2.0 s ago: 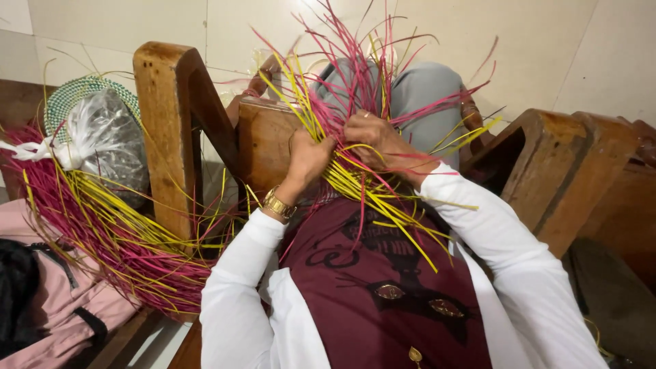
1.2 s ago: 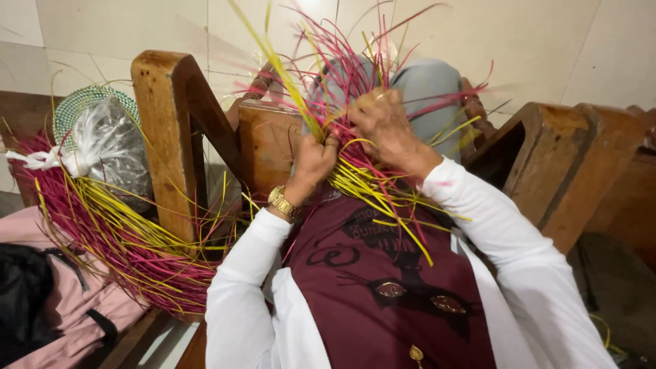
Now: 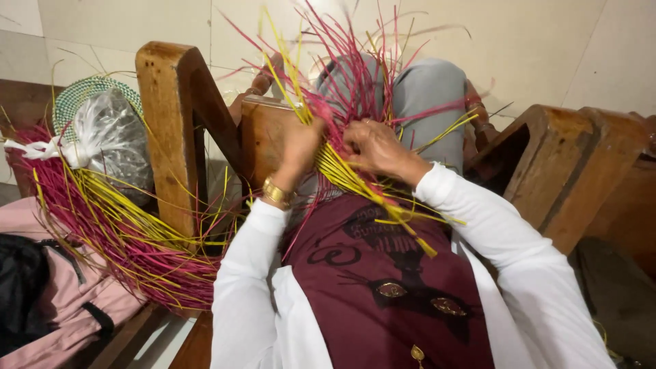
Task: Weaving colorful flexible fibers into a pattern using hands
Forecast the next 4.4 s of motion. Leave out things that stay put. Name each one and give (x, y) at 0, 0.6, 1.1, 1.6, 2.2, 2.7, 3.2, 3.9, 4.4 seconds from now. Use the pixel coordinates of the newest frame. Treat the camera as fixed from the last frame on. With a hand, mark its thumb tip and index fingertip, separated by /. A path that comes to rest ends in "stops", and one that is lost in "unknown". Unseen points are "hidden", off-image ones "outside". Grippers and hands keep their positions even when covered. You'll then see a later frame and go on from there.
left hand: (327, 122)/(322, 122) (328, 138)/(332, 137) (332, 149)/(337, 146) (328, 140)/(333, 143) (330, 114)/(326, 111) (319, 154)/(320, 156) (317, 163)/(323, 167) (315, 163)/(321, 165) (322, 158)/(326, 155)
right hand: (344, 161)/(352, 153) (339, 144)/(324, 133) (337, 135)/(335, 134) (341, 143)/(339, 147) (349, 171)/(354, 147) (347, 157)/(342, 145) (323, 163)/(310, 155) (324, 166)/(324, 163) (327, 154)/(319, 139)

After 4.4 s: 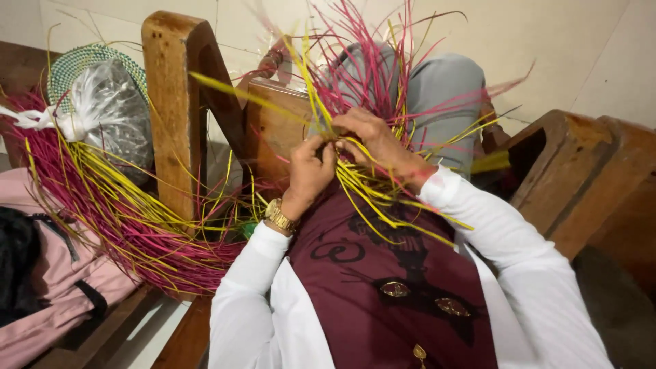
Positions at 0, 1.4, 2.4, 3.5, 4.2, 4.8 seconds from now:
left hand: (330, 147)/(335, 144) (332, 143)/(337, 139) (328, 141)/(334, 139) (332, 141)/(334, 140) (341, 145)/(343, 137) (333, 123)/(333, 130)
right hand: (336, 143)/(330, 126) (339, 131)/(332, 125) (347, 142)/(346, 147) (348, 132)/(337, 124) (342, 134)/(351, 134) (344, 197)/(352, 175)

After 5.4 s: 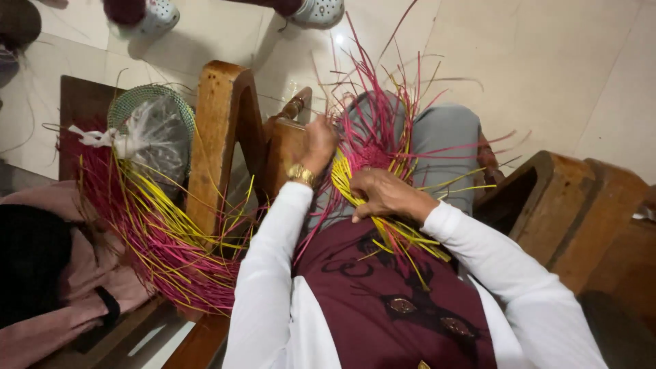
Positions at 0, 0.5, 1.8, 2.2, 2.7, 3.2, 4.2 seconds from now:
left hand: (333, 121)/(331, 127) (320, 127)/(297, 122) (362, 156)/(354, 153) (370, 160)/(358, 158) (368, 164)/(361, 157) (363, 166)/(362, 153) (360, 161)/(358, 169)
right hand: (355, 225)/(362, 199) (353, 223)/(366, 200) (353, 220)/(362, 201) (369, 164)/(372, 162) (365, 172)/(366, 160) (368, 166)/(361, 160) (374, 150)/(366, 141)

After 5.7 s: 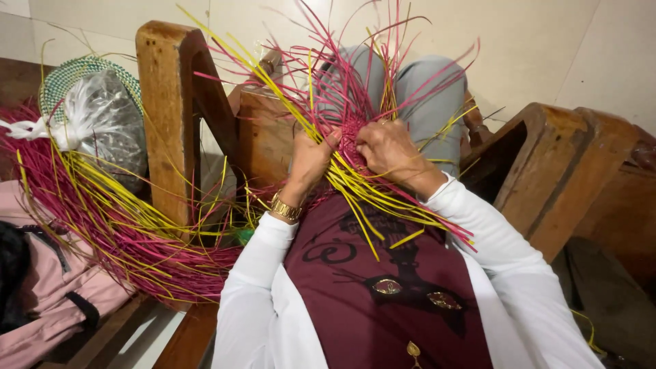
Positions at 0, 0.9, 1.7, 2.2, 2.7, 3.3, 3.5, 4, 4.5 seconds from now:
right hand: (359, 150)/(365, 148) (330, 108)/(335, 114) (355, 132)/(347, 133) (346, 125)/(333, 121) (347, 129)/(342, 129) (331, 226)/(332, 229) (340, 147)/(338, 146) (350, 118)/(354, 113) (336, 127)/(336, 141)

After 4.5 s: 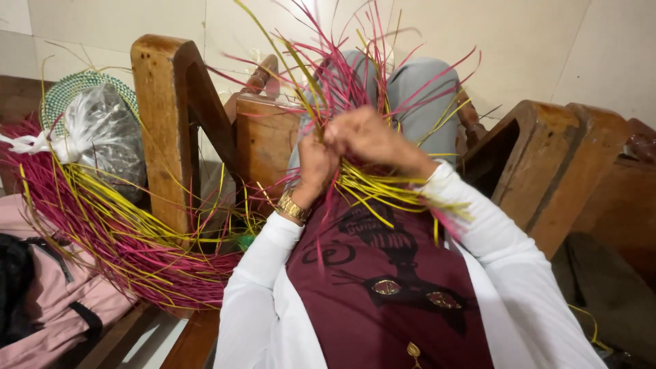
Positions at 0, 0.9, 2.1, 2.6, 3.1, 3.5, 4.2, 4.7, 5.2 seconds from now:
pink and yellow fiber weaving: (352, 152) (354, 150) (347, 146) (344, 144) (344, 144) (347, 144) (342, 143) (342, 145) (335, 145)
left hand: (335, 133)/(340, 139) (339, 136)/(335, 139) (334, 131)/(329, 135) (336, 137)/(333, 140) (326, 127)/(327, 137) (348, 118)/(335, 132) (325, 126)/(327, 132) (332, 129)/(328, 137) (279, 117)/(280, 123)
right hand: (331, 130)/(331, 145) (366, 151)/(358, 152) (349, 143)/(352, 144) (348, 148)/(359, 144) (346, 145)/(345, 135) (350, 137)/(342, 124) (343, 136)/(339, 130) stops

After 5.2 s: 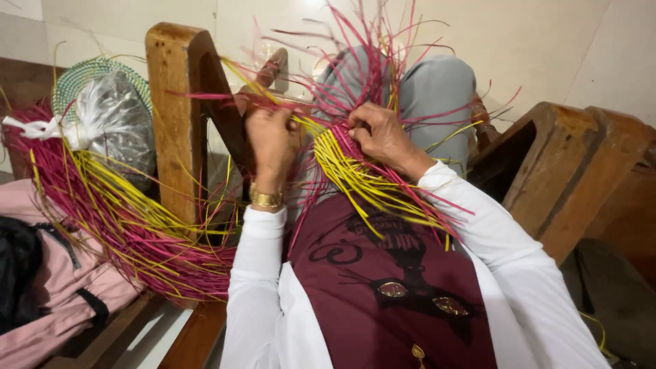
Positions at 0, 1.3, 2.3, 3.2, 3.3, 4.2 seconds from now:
single thin yellow fiber: hidden (281, 76) (170, 129) (448, 67) (454, 63) (354, 118)
left hand: (288, 110)/(290, 117) (275, 57)/(289, 67) (140, 138)/(149, 131) (319, 146)/(325, 140) (315, 146)/(322, 141) (344, 139)/(356, 140)
right hand: (350, 133)/(349, 129) (332, 178)/(348, 168) (333, 176)/(342, 164) (462, 46)/(462, 79) (514, 21)/(496, 68) (351, 127)/(352, 135)

